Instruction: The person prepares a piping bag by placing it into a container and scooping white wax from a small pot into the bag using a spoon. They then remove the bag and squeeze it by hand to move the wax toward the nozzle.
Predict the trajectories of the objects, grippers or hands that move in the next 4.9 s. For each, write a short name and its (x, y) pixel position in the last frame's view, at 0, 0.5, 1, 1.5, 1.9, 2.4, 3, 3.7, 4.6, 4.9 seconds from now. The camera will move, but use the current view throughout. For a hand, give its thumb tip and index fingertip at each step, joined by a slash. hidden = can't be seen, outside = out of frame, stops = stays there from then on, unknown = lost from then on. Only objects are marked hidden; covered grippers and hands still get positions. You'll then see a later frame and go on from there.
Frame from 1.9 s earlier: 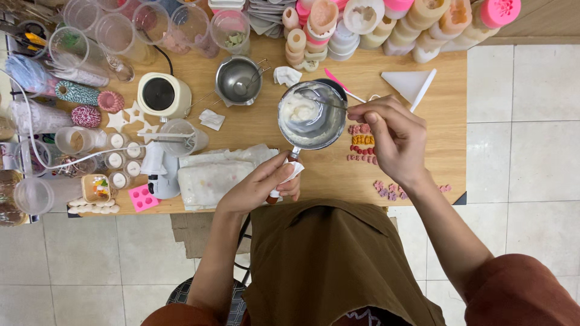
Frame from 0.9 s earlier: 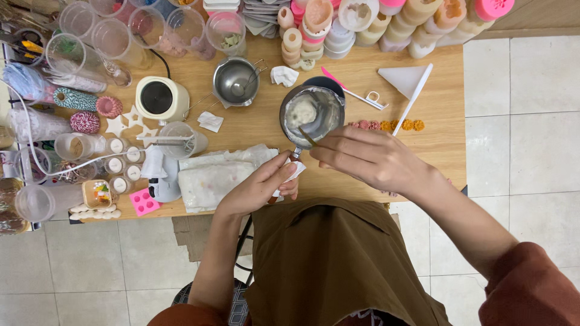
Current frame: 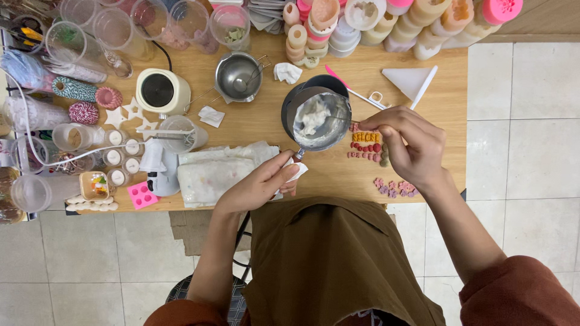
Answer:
small steel pot with tissue-wrapped handle: (318, 119) (308, 110) (284, 92) (290, 71) (288, 69) (287, 69) (293, 92) (266, 84) (279, 63) (276, 59)
long gold spoon: (346, 120) (340, 116) (366, 107) (341, 129) (344, 132) (362, 133) (328, 102) (359, 111) (338, 145) (351, 151)
left hand: (297, 167)/(291, 178) (299, 161)/(295, 167) (287, 137)/(291, 144) (307, 116)/(315, 119) (306, 110)/(314, 113) (304, 111)/(312, 116) (304, 147)/(308, 143) (291, 128)/(295, 130) (301, 106)/(306, 104) (296, 103)/(302, 105)
right hand: (380, 120)/(370, 123) (375, 112)/(356, 113) (409, 108)/(389, 107) (350, 144)/(348, 131) (358, 160)/(352, 147) (384, 153)/(378, 145) (362, 111)/(351, 107) (387, 127)/(377, 119) (356, 175)/(344, 158) (370, 182)/(366, 169)

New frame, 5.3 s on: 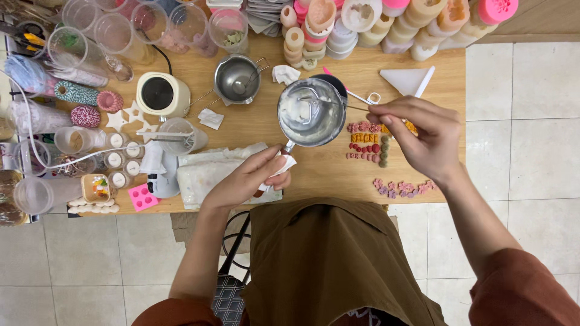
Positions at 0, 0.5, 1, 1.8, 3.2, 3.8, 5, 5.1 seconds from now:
small steel pot with tissue-wrapped handle: (311, 113) (308, 116) (312, 122) (315, 128) (310, 124) (308, 119) (258, 57) (280, 50)
long gold spoon: (346, 106) (337, 110) (363, 119) (336, 127) (336, 127) (341, 124) (348, 127) (349, 129)
left hand: (284, 159)/(285, 172) (278, 168)/(285, 177) (280, 171)/(288, 176) (283, 172)/(285, 181) (286, 168)/(283, 178) (291, 164)/(283, 169) (286, 109)/(286, 110) (295, 104)/(296, 103)
right hand: (385, 116)/(377, 108) (364, 119)/(352, 112) (390, 115)/(379, 114) (369, 127)/(359, 125) (357, 135)/(353, 127) (367, 134)/(363, 128) (368, 147)/(363, 136) (367, 147)/(363, 136)

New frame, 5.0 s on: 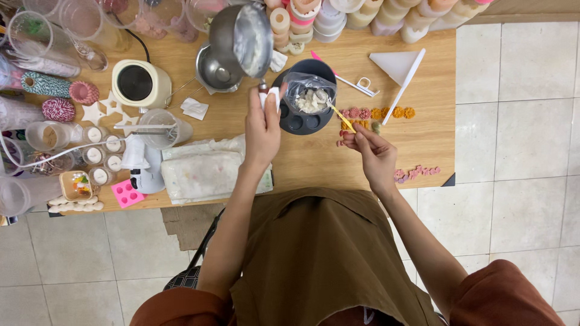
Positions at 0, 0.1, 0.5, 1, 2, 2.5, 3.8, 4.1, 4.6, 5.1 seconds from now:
small steel pot with tissue-wrapped handle: (241, 42) (265, 34) (270, 36) (265, 43) (302, 127) (299, 123) (285, 93) (282, 90) (273, 83) (233, 58)
long gold spoon: (339, 115) (340, 117) (346, 124) (384, 126) (323, 99) (335, 114) (330, 92) (327, 109) (323, 117) (346, 115)
left hand: (273, 98)/(273, 99) (283, 92)/(283, 91) (289, 89)/(288, 85) (281, 99)/(285, 103) (281, 163)/(275, 182) (289, 165)/(287, 178) (297, 157)/(294, 144) (300, 152)/(298, 140) (310, 128)/(307, 129) (272, 101)/(277, 102)
right hand: (359, 135)/(354, 124) (359, 136)/(355, 124) (367, 140)/(360, 131) (410, 149)/(405, 138) (346, 98)/(345, 97) (363, 113)/(360, 116) (371, 96)/(358, 95) (376, 110)/(360, 111) (363, 117)/(345, 127) (375, 122)/(363, 114)

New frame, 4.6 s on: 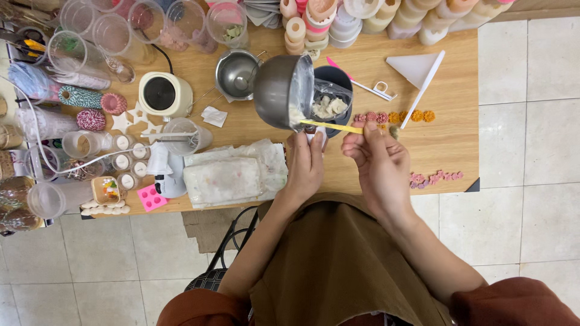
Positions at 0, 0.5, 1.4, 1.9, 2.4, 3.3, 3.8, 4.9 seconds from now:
small steel pot with tissue-wrapped handle: (285, 92) (246, 70) (262, 54) (293, 105) (304, 114) (319, 120) (322, 128) (318, 118)
long gold spoon: (333, 126) (356, 123) (370, 141) (479, 60) (345, 112) (331, 99) (312, 149) (328, 157)
left hand: (321, 136)/(318, 137) (283, 110)/(288, 111) (290, 98)/(292, 100) (273, 155)/(284, 175) (307, 167)/(314, 180) (317, 169)/(321, 181) (305, 179)/(308, 192) (298, 173)/(303, 180)
right hand: (373, 125)/(355, 135) (386, 129)/(374, 121) (395, 160)/(387, 151) (499, 115)/(501, 109) (380, 101)/(365, 106) (350, 89)/(345, 90) (319, 168)/(318, 156) (340, 171)/(339, 165)

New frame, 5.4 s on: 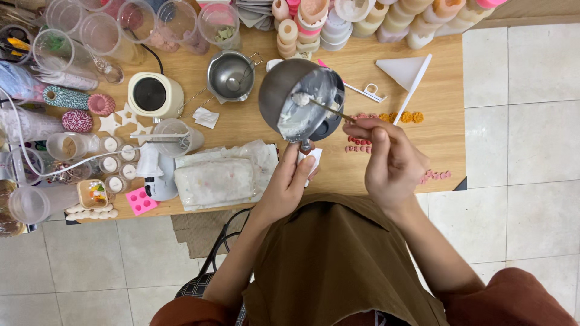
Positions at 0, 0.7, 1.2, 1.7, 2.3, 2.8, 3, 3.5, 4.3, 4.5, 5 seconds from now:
small steel pot with tissue-wrapped handle: (297, 100) (291, 97) (287, 93) (292, 90) (306, 96) (305, 99) (306, 99) (306, 103) (301, 109) (303, 111) (299, 113)
long gold spoon: (332, 110) (339, 112) (346, 102) (347, 98) (333, 86) (329, 114) (325, 117) (330, 116) (335, 118) (334, 104) (336, 108)
left hand: (312, 158)/(316, 153) (308, 149)/(306, 135) (306, 145)/(309, 139) (307, 146)/(311, 143) (302, 149)/(313, 154) (295, 154)/(301, 165) (296, 154)/(302, 165) (288, 159)/(293, 165) (283, 162)/(284, 171) stops
right hand: (378, 127)/(365, 119) (387, 125)/(365, 118) (395, 111)/(368, 107) (390, 106)/(368, 103) (363, 101)/(352, 94) (356, 115)/(347, 113) (354, 115)/(345, 113) (353, 122)/(346, 112) (352, 124)/(350, 116) (352, 119)/(351, 116) (349, 123)/(350, 116)

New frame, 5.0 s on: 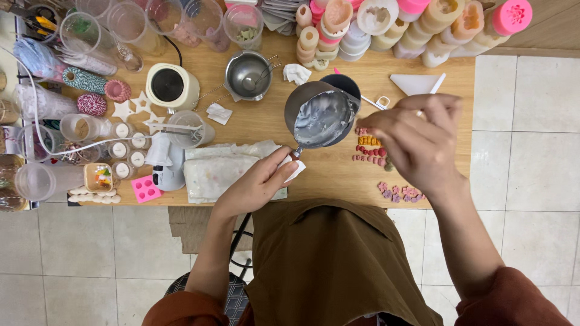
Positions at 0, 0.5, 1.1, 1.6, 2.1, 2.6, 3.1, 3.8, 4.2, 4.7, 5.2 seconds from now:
small steel pot with tissue-wrapped handle: (318, 114) (302, 104) (94, 81) (150, 79) (156, 83) stops
long gold spoon: (353, 113) (326, 123) (383, 106) (418, 105) (382, 121) (395, 134) (391, 104) (381, 108) (377, 106) stops
left hand: (297, 164)/(293, 172) (297, 156)/(297, 154) (97, 106)/(102, 117) (144, 100)/(153, 109) (144, 95)/(143, 103) (117, 187)/(122, 194) (175, 130)/(176, 135) (199, 118)/(191, 118) (202, 116)/(195, 115) (199, 115)/(201, 115) (201, 116)/(194, 117)
right hand: (365, 128)/(366, 122) (366, 121)/(347, 123) (417, 115)/(404, 114) (450, 119)/(437, 118) (417, 137)/(403, 133) (425, 155)/(411, 149) (426, 128)/(412, 123) (418, 127)/(400, 125) (413, 125)/(397, 122) stops

